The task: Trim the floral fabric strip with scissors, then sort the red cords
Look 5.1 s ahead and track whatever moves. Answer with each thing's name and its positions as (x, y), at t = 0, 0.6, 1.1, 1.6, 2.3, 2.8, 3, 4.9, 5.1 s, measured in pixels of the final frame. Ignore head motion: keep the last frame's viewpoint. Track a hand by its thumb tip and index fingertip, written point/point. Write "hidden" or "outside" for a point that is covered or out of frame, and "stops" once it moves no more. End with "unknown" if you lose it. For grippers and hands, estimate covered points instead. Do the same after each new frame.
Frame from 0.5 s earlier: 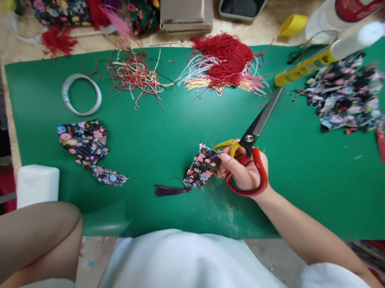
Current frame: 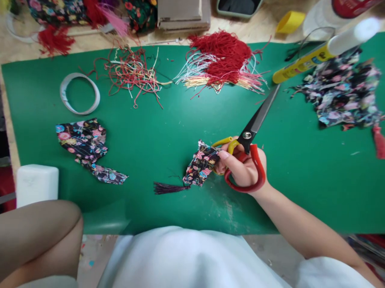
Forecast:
red and yellow handled scissors: (247, 139) (259, 134) (295, 123) (288, 122) (250, 150) (245, 151) (245, 150) (270, 142) (247, 156)
black floral fabric strip: (201, 165) (209, 166) (228, 145) (227, 144) (216, 130) (207, 134) (208, 134) (206, 133) (196, 138)
right hand: (215, 150)/(221, 155) (227, 147)/(232, 157) (260, 127)/(254, 151) (255, 129)/(250, 151) (214, 157)/(227, 163) (215, 169)/(222, 164) (215, 168)/(223, 164) (228, 152)/(225, 160) (210, 162)/(222, 164)

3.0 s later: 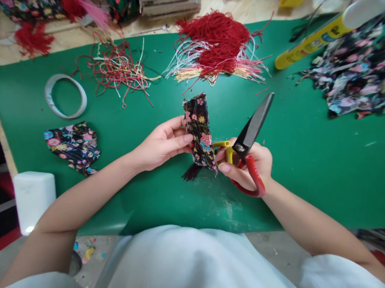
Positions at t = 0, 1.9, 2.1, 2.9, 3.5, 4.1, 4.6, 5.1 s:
red and yellow handled scissors: (241, 149) (269, 138) (243, 155) (239, 155) (221, 167) (220, 168) (219, 167) (218, 166)
black floral fabric strip: (200, 133) (199, 132) (188, 137) (171, 117) (168, 119) (175, 122) (173, 121) (173, 119)
left hand: (202, 136)/(201, 125) (206, 163)/(209, 155) (212, 152)/(205, 153) (198, 137)/(193, 140) (202, 150)/(193, 147) (206, 145)/(198, 156) (206, 146)/(197, 154) (209, 147)/(197, 153)
right hand: (208, 169)/(218, 164) (222, 151)/(222, 159) (204, 162)/(218, 164) (241, 198)/(219, 171) (233, 223)/(205, 183) (237, 225)/(205, 185) (239, 218)/(208, 185) (240, 215)/(211, 186)

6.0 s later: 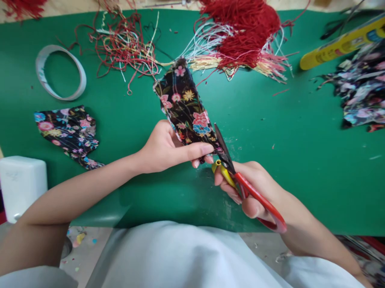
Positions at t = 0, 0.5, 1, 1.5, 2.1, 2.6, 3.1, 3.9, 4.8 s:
red and yellow handled scissors: (230, 167) (228, 166) (227, 165) (243, 157) (273, 165) (282, 155) (277, 156) (251, 167) (242, 176)
black floral fabric strip: (188, 110) (188, 111) (188, 111) (194, 122) (205, 149) (211, 160) (210, 158) (197, 121) (200, 132)
left hand: (233, 146)/(205, 155) (234, 144)/(206, 154) (237, 142)/(207, 153) (225, 140)/(212, 157) (230, 161)/(221, 166) (223, 177)/(207, 178) (224, 174)/(208, 178) (215, 128)/(201, 141) (226, 160)/(207, 157)
right hand: (255, 219)/(218, 187) (245, 215)/(221, 189) (240, 209)/(226, 190) (263, 204)/(223, 181) (219, 174)/(233, 182) (227, 169)/(230, 178) (225, 167)/(230, 179) (270, 222)/(224, 178) (267, 224)/(221, 191)

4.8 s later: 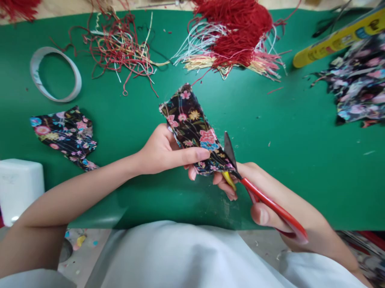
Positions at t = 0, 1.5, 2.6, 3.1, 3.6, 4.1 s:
red and yellow handled scissors: (236, 174) (232, 173) (231, 172) (230, 171) (227, 168) (226, 167)
left hand: (220, 158)/(203, 156) (219, 162)/(195, 158) (219, 162)/(193, 159) (223, 164)/(197, 158) (225, 152)/(199, 155) (222, 149)/(199, 155)
right hand: (260, 220)/(218, 189) (244, 214)/(220, 192) (245, 212)/(225, 192) (243, 207)/(225, 192) (234, 197)/(225, 190) (236, 196)/(225, 189)

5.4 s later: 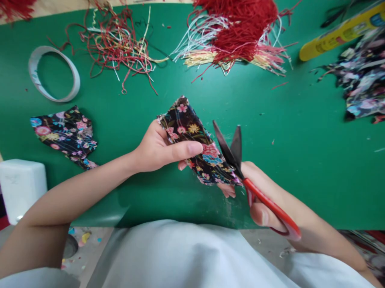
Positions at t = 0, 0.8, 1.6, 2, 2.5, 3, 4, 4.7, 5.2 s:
red and yellow handled scissors: (238, 170) (234, 171) (232, 171) (230, 169) (233, 171) (232, 172) (231, 171) (257, 155) (240, 162)
left hand: (208, 146)/(199, 149) (211, 141)/(201, 151) (209, 145)/(196, 153) (209, 143)/(199, 151) (209, 140)/(202, 151) (218, 148)/(197, 158) (215, 145)/(201, 153) (225, 161)/(212, 153) (204, 129)/(200, 140)
right hand: (246, 226)/(218, 186) (248, 210)/(219, 188) (246, 207)/(223, 190) (238, 198)/(228, 190) (259, 199)/(218, 186) (245, 204)/(228, 200) (242, 202)/(225, 190) (218, 174)/(232, 178) (252, 208)/(229, 188)

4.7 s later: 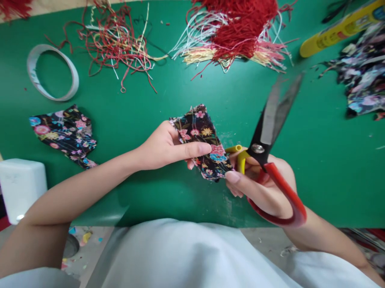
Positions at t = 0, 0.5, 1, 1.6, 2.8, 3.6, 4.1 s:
red and yellow handled scissors: (258, 152) (241, 159) (237, 164) (232, 170) (232, 169) (231, 165) hidden
black floral fabric strip: (203, 144) (201, 146) (202, 146) (207, 156) (208, 155) (209, 157) (212, 163)
left hand: (226, 157)/(212, 151) (204, 126)/(200, 138) (199, 121)/(203, 135) (216, 137)/(201, 154) (216, 140)/(206, 150) (217, 149)/(205, 155) (213, 154)/(209, 157)
right hand: (218, 171)/(233, 176) (254, 205)/(229, 186) unknown

